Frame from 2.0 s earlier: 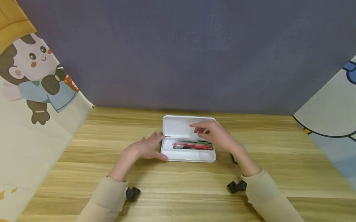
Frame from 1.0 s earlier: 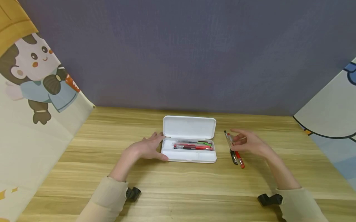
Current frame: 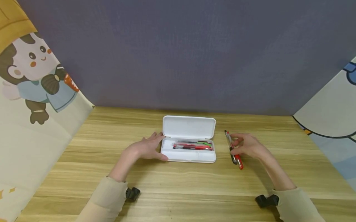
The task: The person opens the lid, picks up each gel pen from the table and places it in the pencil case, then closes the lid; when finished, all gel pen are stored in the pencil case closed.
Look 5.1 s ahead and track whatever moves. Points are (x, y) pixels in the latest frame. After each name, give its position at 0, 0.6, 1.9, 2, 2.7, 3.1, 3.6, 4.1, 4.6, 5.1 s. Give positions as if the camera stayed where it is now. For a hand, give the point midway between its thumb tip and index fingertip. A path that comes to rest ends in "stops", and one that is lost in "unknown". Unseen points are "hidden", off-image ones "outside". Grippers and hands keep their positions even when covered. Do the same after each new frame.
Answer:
red gel pen: (235, 150) (237, 144) (196, 123) (194, 126) (188, 140) stops
right hand: (234, 145) (235, 137) (194, 120) (192, 122) (185, 137) (190, 131) (224, 128) (232, 135) (230, 142) (232, 144)

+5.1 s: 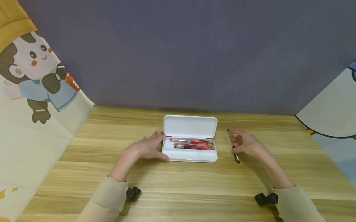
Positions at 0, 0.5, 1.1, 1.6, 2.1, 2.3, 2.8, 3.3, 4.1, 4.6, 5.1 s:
black gel pen: (233, 146) (235, 143) (232, 129) (206, 126) (188, 131) (186, 136) (185, 145) (183, 149) stops
right hand: (233, 142) (236, 140) (233, 125) (207, 125) (188, 133) (186, 138) (188, 142) (195, 129) (215, 112) (209, 121) (208, 136)

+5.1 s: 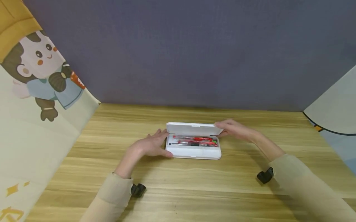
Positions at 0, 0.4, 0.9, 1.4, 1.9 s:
left hand: (172, 143) (167, 141) (177, 145) (179, 147) (179, 149)
right hand: (215, 128) (213, 140) (211, 146) (211, 147) (211, 150)

